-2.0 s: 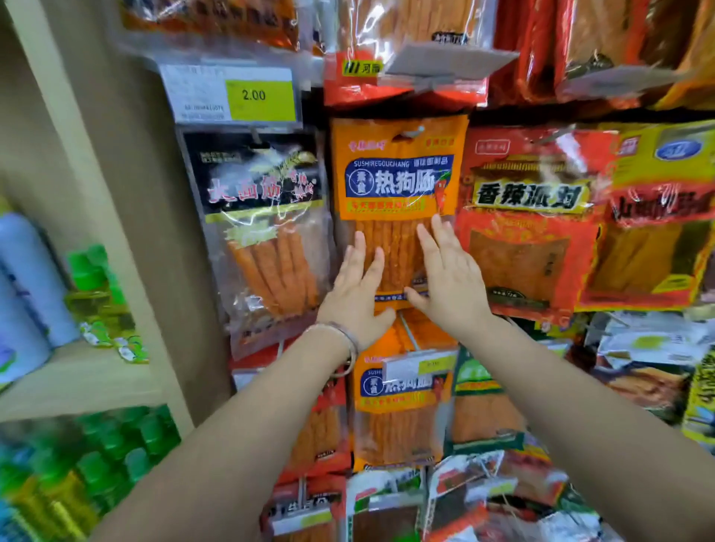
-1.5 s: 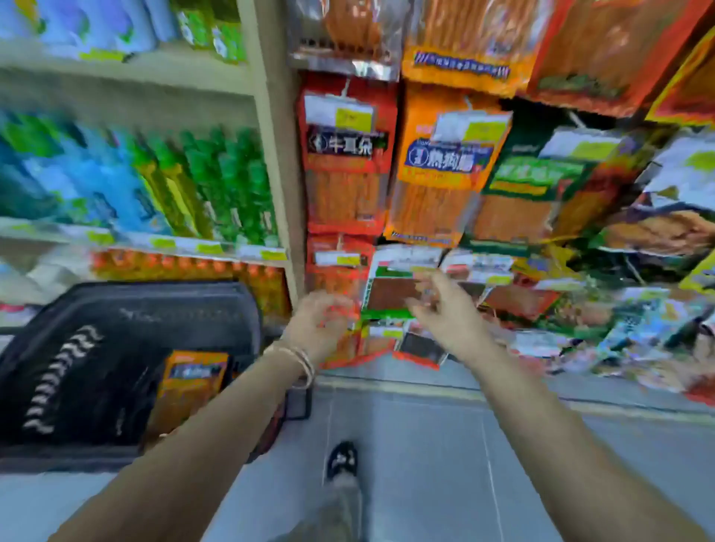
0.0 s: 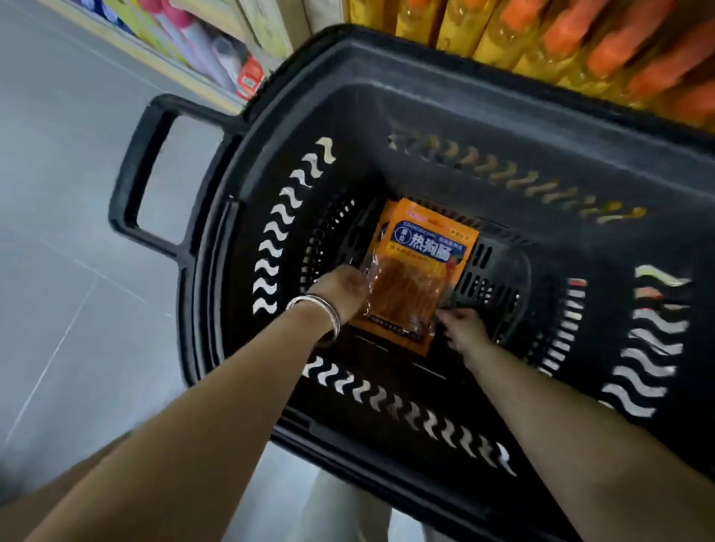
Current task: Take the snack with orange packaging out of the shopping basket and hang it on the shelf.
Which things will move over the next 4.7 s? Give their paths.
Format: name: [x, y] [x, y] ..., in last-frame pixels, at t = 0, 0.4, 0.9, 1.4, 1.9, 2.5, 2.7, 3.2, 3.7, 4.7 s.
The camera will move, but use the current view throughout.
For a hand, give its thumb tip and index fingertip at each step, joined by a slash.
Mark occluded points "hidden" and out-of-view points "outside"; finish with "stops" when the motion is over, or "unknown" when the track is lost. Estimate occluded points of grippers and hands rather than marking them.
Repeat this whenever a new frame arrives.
orange hot dog snack packet: [411, 276] [419, 277] [389, 277] [357, 276] [365, 246] hidden hidden hidden hidden hidden
orange hot dog snack packet: hidden hidden [458, 244] [420, 272] [503, 304] hidden hidden hidden hidden hidden
left hand: [362, 285]/[365, 285] [359, 287]/[364, 289] [378, 274]/[372, 286] [358, 280]/[352, 278] [365, 271]/[361, 280] unknown
right hand: [435, 310]/[441, 322] [425, 303]/[436, 308] [414, 301]/[414, 302] [411, 288]/[439, 299] [485, 333]/[503, 311] unknown

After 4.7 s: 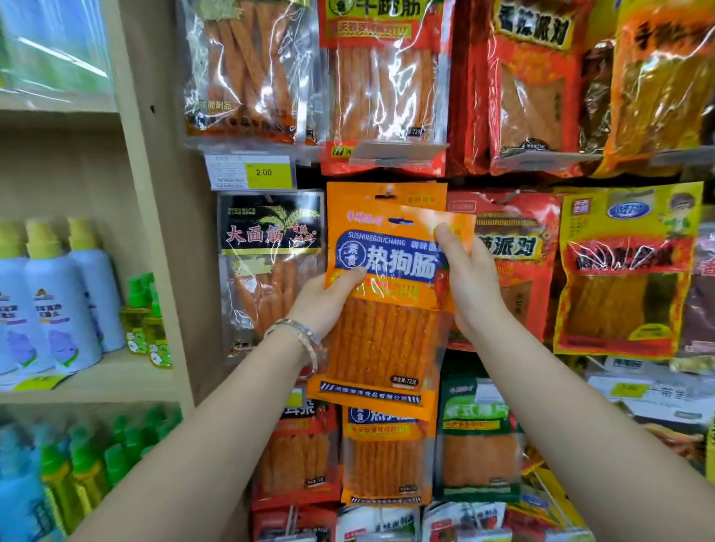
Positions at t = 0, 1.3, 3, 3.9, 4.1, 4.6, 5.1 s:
orange hot dog snack packet: [385, 311] [389, 271] hidden hidden hidden hidden hidden
left hand: [370, 266]/[374, 277] [363, 220]/[347, 154] outside outside outside outside outside
right hand: [438, 224]/[428, 225] [420, 191]/[416, 198] outside outside outside outside outside

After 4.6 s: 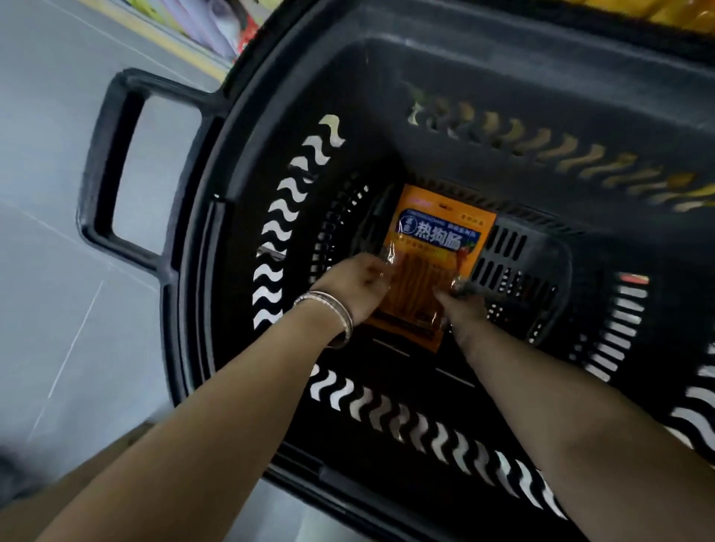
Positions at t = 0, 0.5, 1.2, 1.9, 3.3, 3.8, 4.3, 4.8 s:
orange hot dog snack packet: [428, 266] [461, 294] [377, 256] [395, 258] hidden hidden hidden hidden
orange hot dog snack packet: hidden [412, 231] [446, 267] [574, 311] hidden hidden hidden hidden
left hand: [386, 275]/[390, 269] [383, 288]/[379, 280] [373, 274]/[370, 271] [414, 287]/[391, 275] unknown
right hand: [430, 287]/[443, 298] [475, 306]/[482, 300] [436, 275]/[452, 289] [595, 329]/[582, 317] unknown

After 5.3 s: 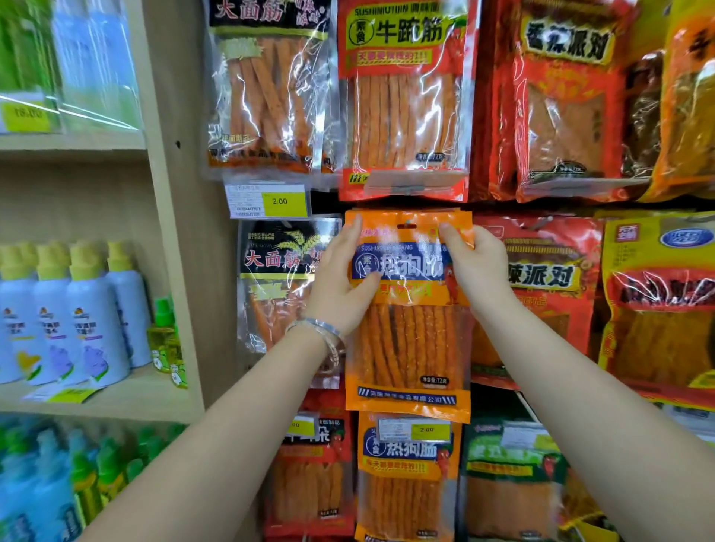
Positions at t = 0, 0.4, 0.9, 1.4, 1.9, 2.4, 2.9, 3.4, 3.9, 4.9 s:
orange hot dog snack packet: [409, 315] [406, 301] [404, 296] [403, 301] stops
red spicy snack packet: [542, 296] [542, 296] [542, 296] [542, 296] [542, 296] [538, 302] [554, 310] [556, 309] [547, 306] [527, 309]
yellow snack packet: [661, 307] [661, 307] [661, 307] [661, 307] [661, 307] [661, 307] [661, 307] [661, 307] [661, 307] [647, 303]
left hand: [376, 268]/[359, 209] [387, 361]/[340, 292] [386, 347]/[343, 286] [371, 296]/[346, 252] [416, 325]/[422, 288] [512, 324]/[456, 281] [519, 315]/[451, 291] [507, 331]/[456, 290] [509, 333]/[458, 294] [657, 318]/[593, 271]
right hand: [447, 222]/[450, 247] [428, 331]/[477, 285] [408, 343]/[453, 290] [421, 311]/[464, 253] [495, 316]/[534, 280] [544, 302]/[558, 278] [562, 292]/[570, 270] [572, 310]/[608, 272] [568, 330]/[594, 289] [677, 294]/outside

